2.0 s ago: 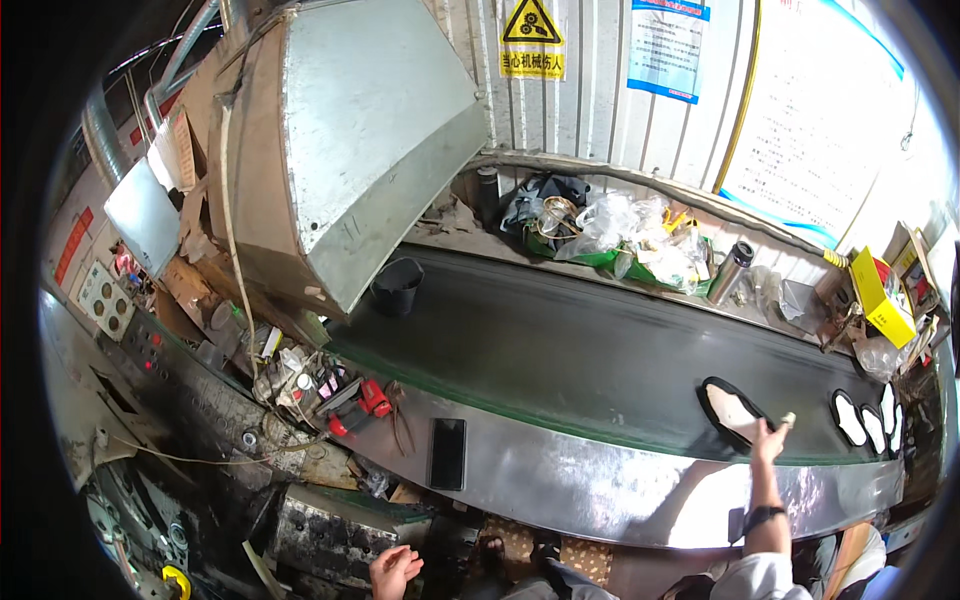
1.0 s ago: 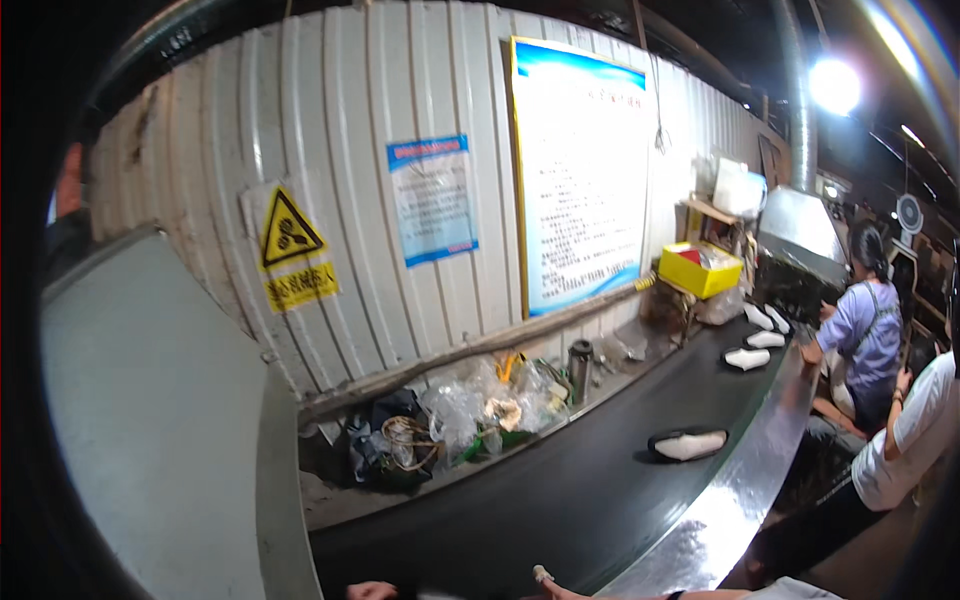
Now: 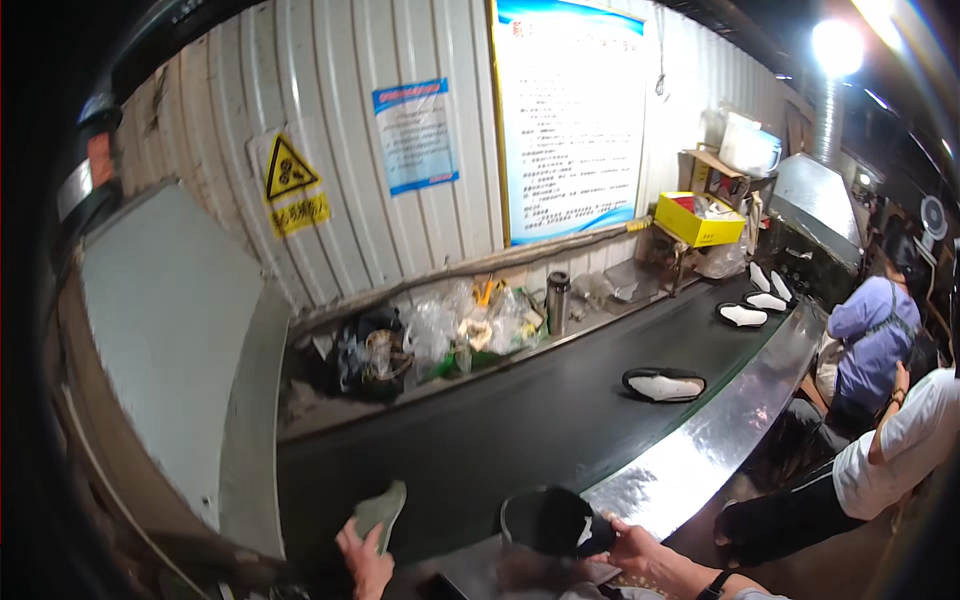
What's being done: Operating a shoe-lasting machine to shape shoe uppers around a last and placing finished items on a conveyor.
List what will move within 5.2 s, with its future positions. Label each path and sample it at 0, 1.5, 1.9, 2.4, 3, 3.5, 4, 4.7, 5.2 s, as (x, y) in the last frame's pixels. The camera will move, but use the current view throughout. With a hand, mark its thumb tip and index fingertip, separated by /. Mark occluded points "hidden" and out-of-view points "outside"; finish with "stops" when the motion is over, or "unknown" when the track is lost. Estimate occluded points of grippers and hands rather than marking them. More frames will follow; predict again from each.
black leather shoe upper: (555, 525) (575, 572) (564, 598) outside hidden hidden hidden hidden hidden
green shoe last: (378, 514) (612, 581) outside outside hidden hidden hidden hidden hidden
left hand: (382, 552)/(380, 532) (538, 548)/(512, 555) (515, 570)/(507, 577) outside unknown
right hand: (613, 519)/(593, 524) outside/(611, 575) (606, 581)/(591, 562) outside unknown

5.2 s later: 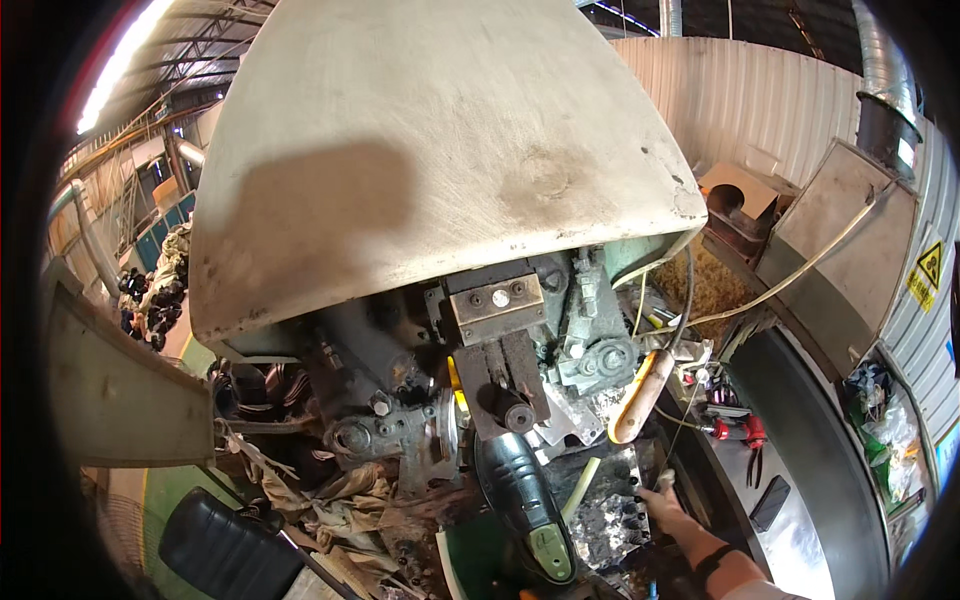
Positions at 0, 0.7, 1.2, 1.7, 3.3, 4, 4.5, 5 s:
black leather shoe upper: (522, 502) (522, 502) (522, 502) (522, 502) (522, 502) (524, 509) (521, 496) (673, 595)
left hand: outside/(426, 595) (508, 588)/(491, 580) (347, 599)/(348, 588) (470, 586)/(497, 555) (696, 584)/(698, 569) outside/(437, 599) (453, 588)/(449, 581) (618, 599)/(591, 552)
right hand: (636, 490)/(652, 476) (629, 480)/(650, 460) (603, 598)/(603, 576) outside (824, 522)/(831, 511) (524, 561)/(558, 512) (526, 547)/(557, 511) (763, 558)/(725, 540)

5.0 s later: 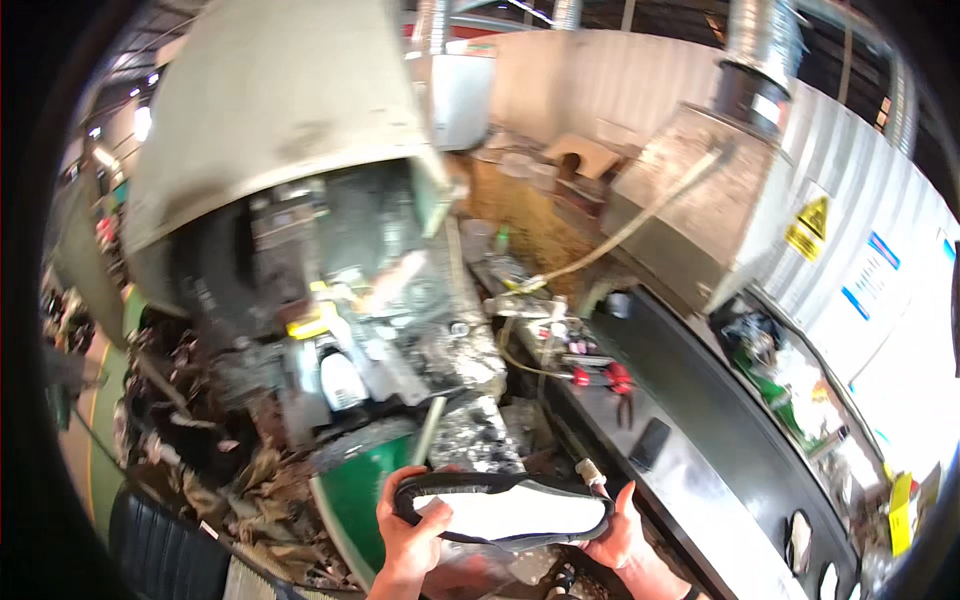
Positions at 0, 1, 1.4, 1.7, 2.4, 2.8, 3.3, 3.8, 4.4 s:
black leather shoe upper: (504, 508) (744, 479) (747, 452) (740, 443) (754, 484) (779, 503) (793, 518) stops
black leather shoe upper: (618, 304) (618, 304) (618, 304) (618, 304) (618, 304) (618, 304) (618, 304) (621, 330) (691, 413)
left hand: (448, 511)/(419, 465) (715, 508)/(731, 470) (734, 474)/(738, 450) (728, 461)/(732, 446) (709, 491)/(710, 478) (628, 474)/(624, 464) (642, 416)/(643, 407) (620, 328)/(623, 307) (653, 325)/(654, 314)
right hand: (625, 484)/(586, 471) (721, 525)/(734, 495) (728, 480)/(737, 449) (721, 465)/(732, 435) (759, 480)/(763, 473) (801, 512)/(802, 511) (726, 515)/(727, 509) (707, 474)/(714, 467) (713, 435)/(712, 456)

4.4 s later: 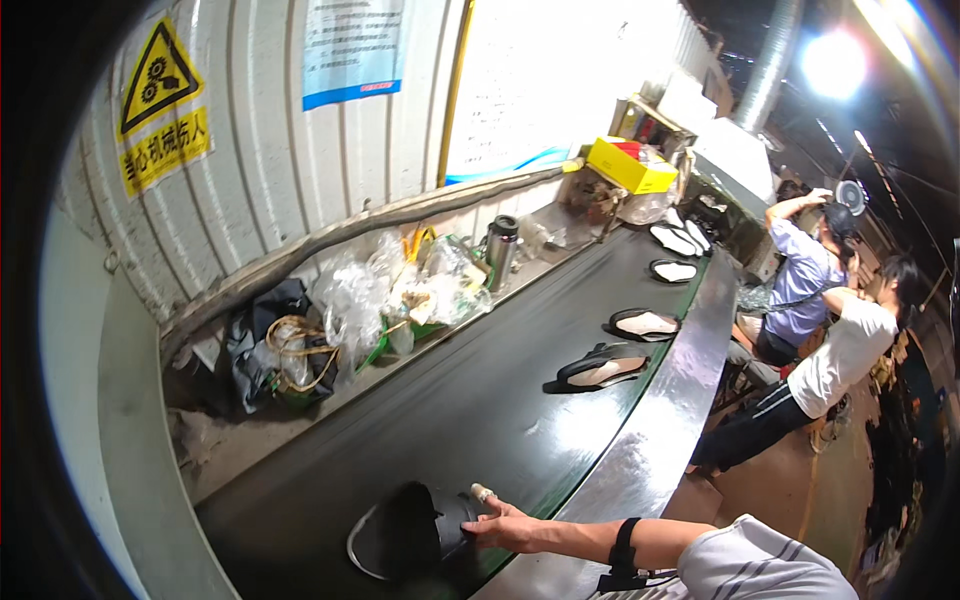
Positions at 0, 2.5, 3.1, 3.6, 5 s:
black leather shoe upper: (413, 531) (618, 588) hidden hidden hidden
green shoe last: hidden (643, 565) outside outside outside
left hand: (254, 559)/(232, 548) (554, 581)/(534, 592) unknown
right hand: (470, 517)/(482, 491) (656, 569)/(626, 542) outside unknown

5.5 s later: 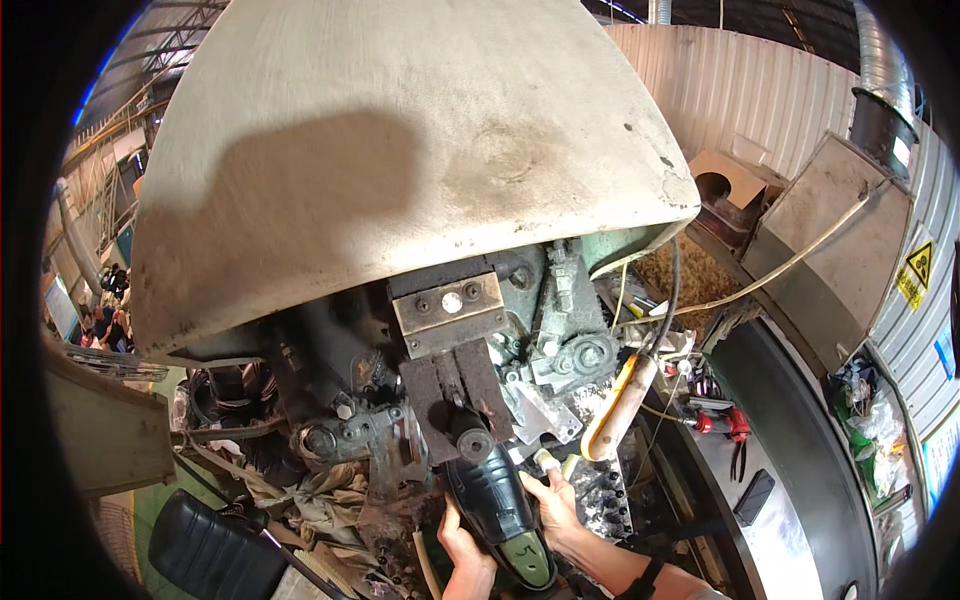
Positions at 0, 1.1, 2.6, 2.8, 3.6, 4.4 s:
black leather shoe upper: (499, 510) (481, 485) (465, 485) (468, 483) (488, 495) (500, 510)
green shoe last: (526, 559) (506, 538) (493, 531) (493, 529) (519, 551) (515, 545)
left hand: (448, 494)/(469, 479) (408, 597)/(412, 599) (535, 534)/(461, 505) (534, 534)/(461, 506) (508, 504)/(480, 512) (466, 543)/(461, 533)
right hand: (521, 476)/(533, 456) (631, 488)/(655, 471) (581, 515)/(584, 508) (581, 515)/(584, 510) (582, 512)/(588, 509) (586, 509)/(594, 505)

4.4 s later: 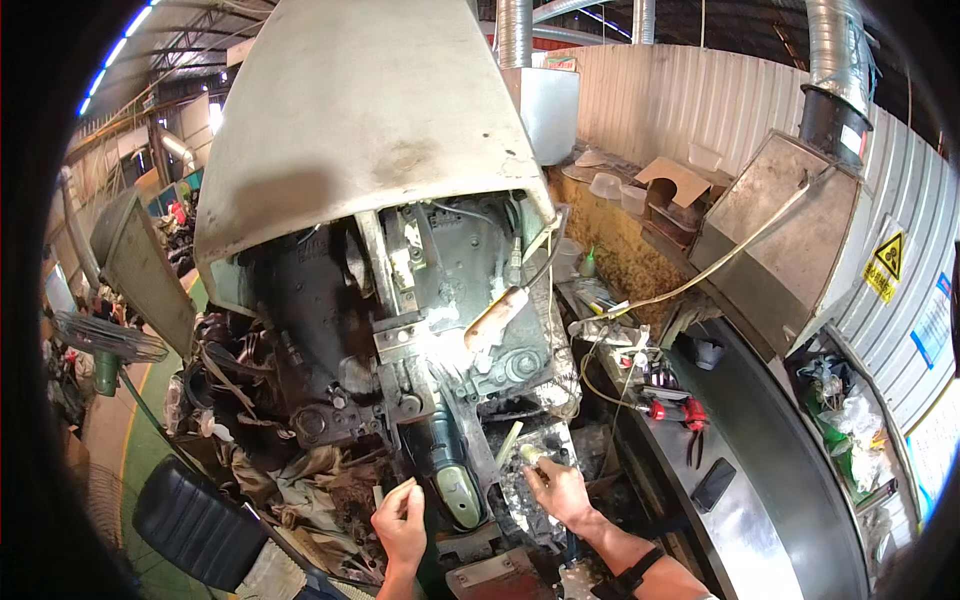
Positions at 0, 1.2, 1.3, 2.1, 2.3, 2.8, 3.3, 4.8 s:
black leather shoe upper: (446, 462) (476, 562) (504, 575) (735, 523) (742, 548) (774, 538) (775, 535) (758, 556)
left hand: (413, 489)/(410, 482) (389, 531)/(422, 501) (417, 547)/(454, 512) (727, 475)/(740, 474) (748, 499)/(750, 515) (779, 516)/(764, 518) (780, 506)/(778, 498) (800, 525)/(806, 496)
right hand: (526, 472)/(535, 470) outside outside (747, 560)/(726, 558) (781, 528)/(771, 519) (801, 497)/(801, 487) (797, 499)/(799, 488) (799, 508)/(796, 502)

